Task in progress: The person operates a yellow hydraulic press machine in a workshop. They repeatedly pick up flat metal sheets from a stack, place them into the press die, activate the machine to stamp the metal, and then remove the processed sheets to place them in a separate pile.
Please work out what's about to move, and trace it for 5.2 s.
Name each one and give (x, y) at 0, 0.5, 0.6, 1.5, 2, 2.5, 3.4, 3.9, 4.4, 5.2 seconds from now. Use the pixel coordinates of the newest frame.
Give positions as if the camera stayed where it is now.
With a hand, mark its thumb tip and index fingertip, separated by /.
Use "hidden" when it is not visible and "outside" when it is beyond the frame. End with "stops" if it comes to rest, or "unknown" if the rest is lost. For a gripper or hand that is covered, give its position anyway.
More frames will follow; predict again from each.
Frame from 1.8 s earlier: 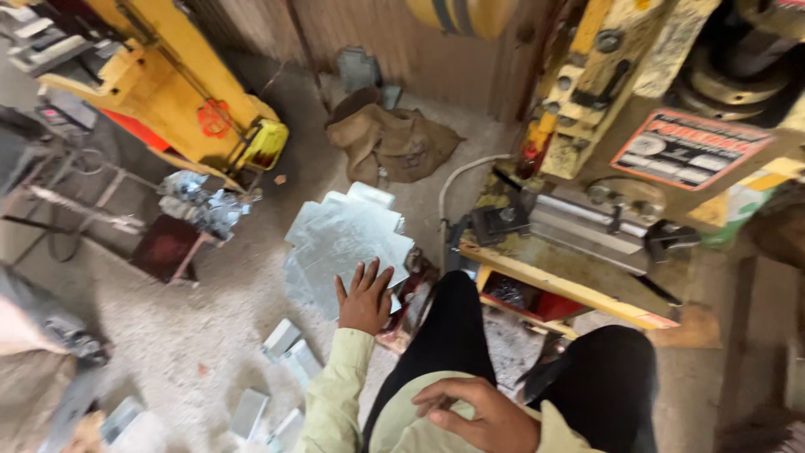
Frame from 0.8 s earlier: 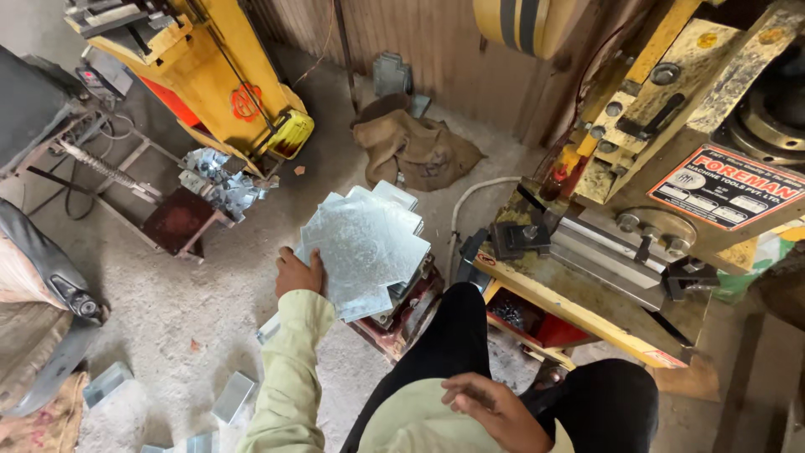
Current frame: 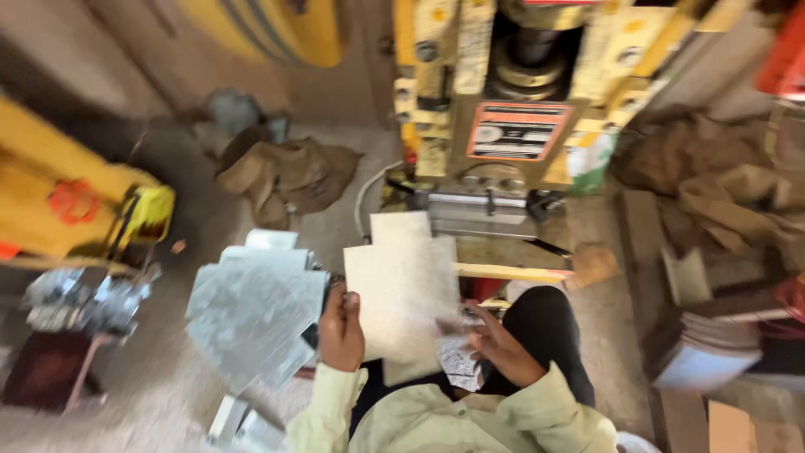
notched galvanized metal sheet: (401, 294) (470, 269) (473, 260) (474, 240) (489, 234) (467, 242) (467, 229) (485, 238) (463, 240) (474, 220)
left hand: (357, 296)/(356, 285) (420, 275)/(423, 277) (422, 284)/(424, 283) (411, 257)/(429, 255) (420, 263)/(442, 252) (418, 261)/(423, 262) (393, 249)/(422, 254) (426, 263)/(442, 265) (429, 259)/(429, 248) (471, 257)/(477, 262)
right hand: (474, 336)/(467, 311) (526, 285)/(518, 277) (525, 286)/(517, 277) (552, 254)/(526, 259) (508, 274)/(503, 263) (521, 282)/(530, 262) (535, 256)/(508, 258) (517, 258)/(517, 254) (474, 269)/(465, 273) (490, 277)/(478, 278)

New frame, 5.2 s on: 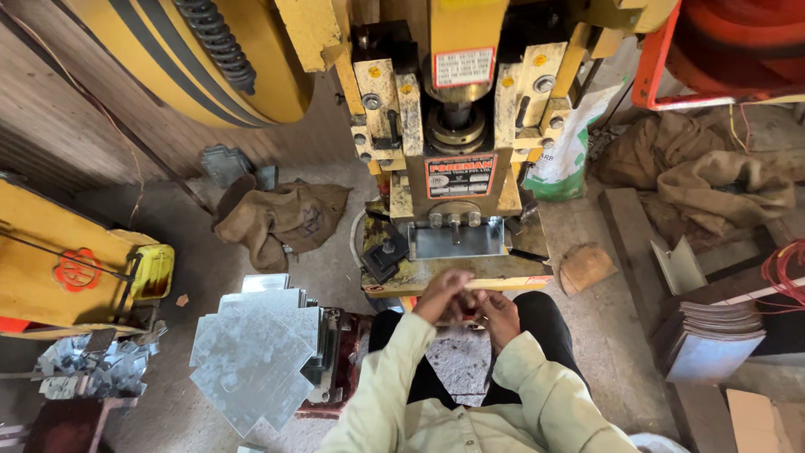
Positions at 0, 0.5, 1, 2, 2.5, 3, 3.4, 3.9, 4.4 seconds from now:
notched galvanized metal sheet: (457, 239) (482, 299) (453, 256) (459, 245) (420, 318) outside hidden hidden hidden
notched galvanized metal sheet: (254, 360) (254, 360) (254, 360) (254, 360) (254, 360) (254, 360) (260, 368) (346, 338) (468, 278)
left hand: (458, 277)/(467, 280) (447, 301)/(455, 316) (433, 288)/(411, 259) (434, 275)/(412, 246) (437, 365)/(424, 337) (379, 360)/(377, 351) (225, 418)/(201, 429) (322, 358)/(313, 344) (423, 298)/(424, 289)
right hand: (483, 292)/(473, 294) (529, 270)/(496, 262) (472, 281)/(495, 243) (487, 259)/(502, 235) (473, 313)/(476, 291) (341, 452)/outside (474, 347)/(464, 348) (478, 357)/(467, 347) (500, 310)/(495, 297)

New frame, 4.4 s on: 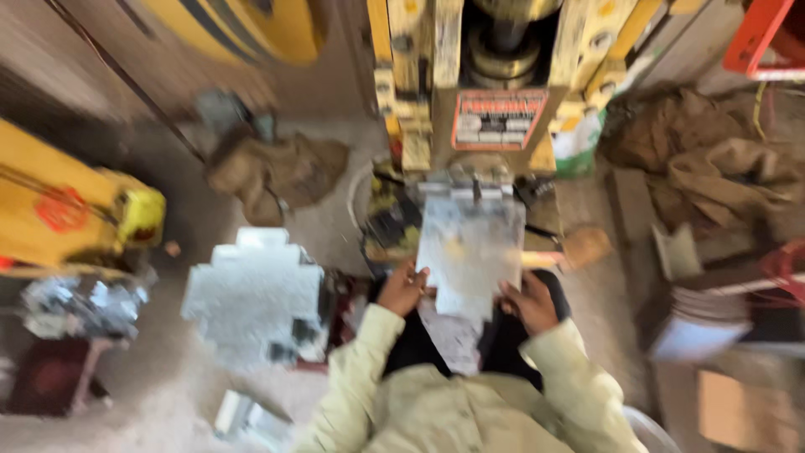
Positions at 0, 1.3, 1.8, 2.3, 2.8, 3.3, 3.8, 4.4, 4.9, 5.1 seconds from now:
notched galvanized metal sheet: (470, 252) (465, 237) (456, 248) (461, 250) (469, 238) (476, 228) (483, 238) (460, 239) (455, 228) (463, 225)
left hand: (422, 270)/(424, 261) (404, 267)/(427, 270) (443, 287)/(464, 284) (410, 268)/(418, 270) (416, 266)/(426, 263) (391, 268)/(419, 264) (418, 264)/(440, 258) (422, 269)/(424, 259) (424, 288)/(435, 289) (443, 291)/(448, 293)
right hand: (501, 285)/(496, 272) (537, 239)/(521, 240) (479, 347)/(465, 339) (509, 274)/(511, 252) (526, 253)/(522, 243) (542, 241)/(523, 247) (519, 255)/(518, 245) (474, 276)/(461, 282) (466, 267)/(460, 270) (474, 262)/(466, 267)

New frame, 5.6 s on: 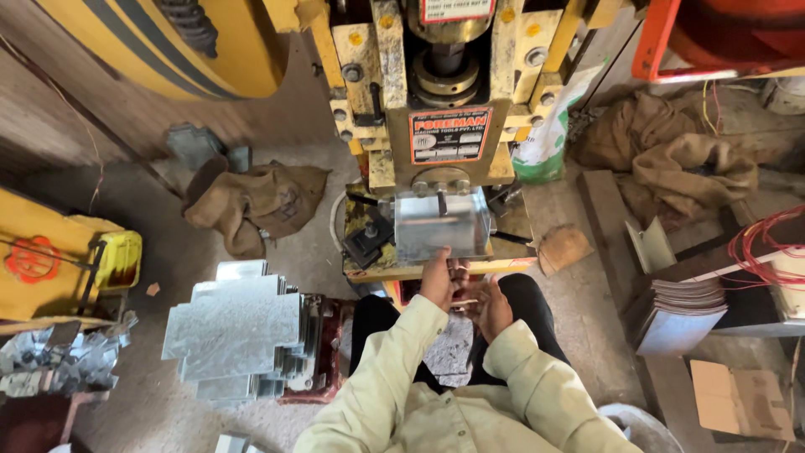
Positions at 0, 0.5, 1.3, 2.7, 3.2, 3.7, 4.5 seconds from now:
notched galvanized metal sheet: (441, 226) (449, 287) (435, 222) (385, 297) outside outside hidden
notched galvanized metal sheet: (233, 328) (233, 328) (233, 328) (233, 328) (233, 328) (220, 344) (339, 315)
left hand: (446, 244)/(455, 261) (398, 267)/(419, 271) (402, 253)/(390, 232) (433, 342)/(428, 325) (349, 328)/(338, 310) (266, 321)/(244, 302) (293, 344)/(284, 326)
right hand: (496, 276)/(469, 286) (492, 257)/(481, 234) (464, 248)/(481, 222) (428, 298)/(430, 276) (364, 417)/(354, 419) (372, 382)/(363, 385) (433, 344)/(422, 316)

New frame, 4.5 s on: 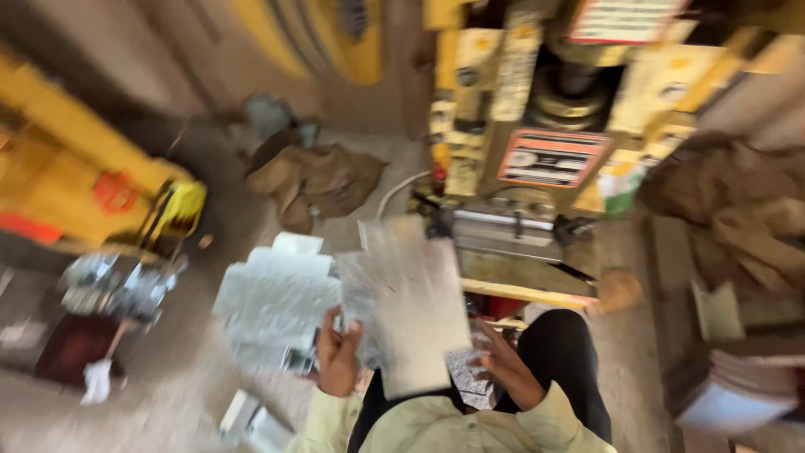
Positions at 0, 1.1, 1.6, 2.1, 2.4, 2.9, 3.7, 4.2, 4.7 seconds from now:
notched galvanized metal sheet: (405, 306) (498, 266) (502, 251) (507, 262) (496, 263) (498, 260) (507, 255) (498, 252) (497, 249)
left hand: (356, 323)/(350, 304) (438, 274)/(451, 270) (430, 262)/(455, 263) (473, 296)/(481, 279) (456, 283)/(451, 271) (453, 283)/(456, 272) (445, 265)/(472, 280) (458, 275)/(458, 256) (477, 309)/(480, 319)
right hand: (486, 356)/(477, 326) (555, 288)/(547, 280) (574, 263)/(551, 262) (499, 366)/(480, 345) (547, 310)/(549, 298) (546, 287)/(549, 271) (559, 261)/(547, 262) (509, 285)/(499, 289) (509, 288)/(499, 293)

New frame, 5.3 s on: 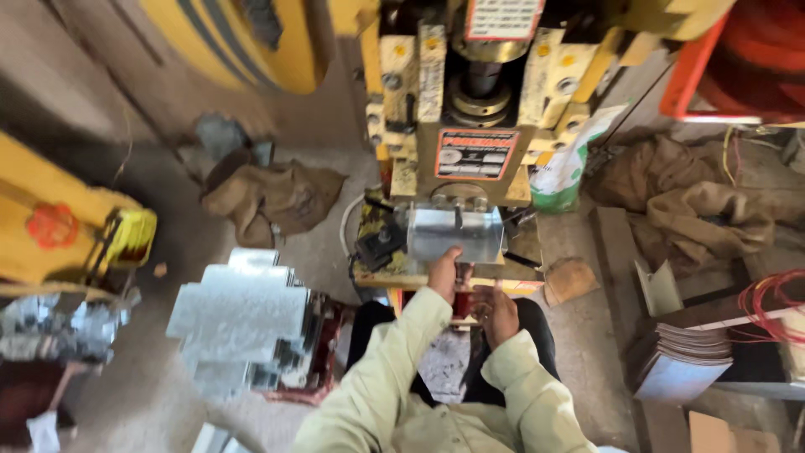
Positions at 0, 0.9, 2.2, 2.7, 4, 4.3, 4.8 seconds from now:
notched galvanized metal sheet: (455, 235) (459, 242) (462, 235) (360, 320) hidden hidden hidden
notched galvanized metal sheet: (238, 315) (238, 315) (238, 315) (238, 315) (214, 308) (404, 317) (461, 267)
left hand: (462, 244)/(473, 263) (423, 273)/(418, 250) (423, 286)/(408, 247) (429, 359)/(429, 331) (204, 338)/(197, 339) (357, 312)/(354, 306) (413, 292)/(415, 294)
right hand: (503, 284)/(480, 288) (478, 271)/(503, 252) (507, 253)/(505, 244) (400, 325)/(404, 306) (455, 336)/(444, 330) (468, 354)/(461, 316) (503, 300)/(505, 275)

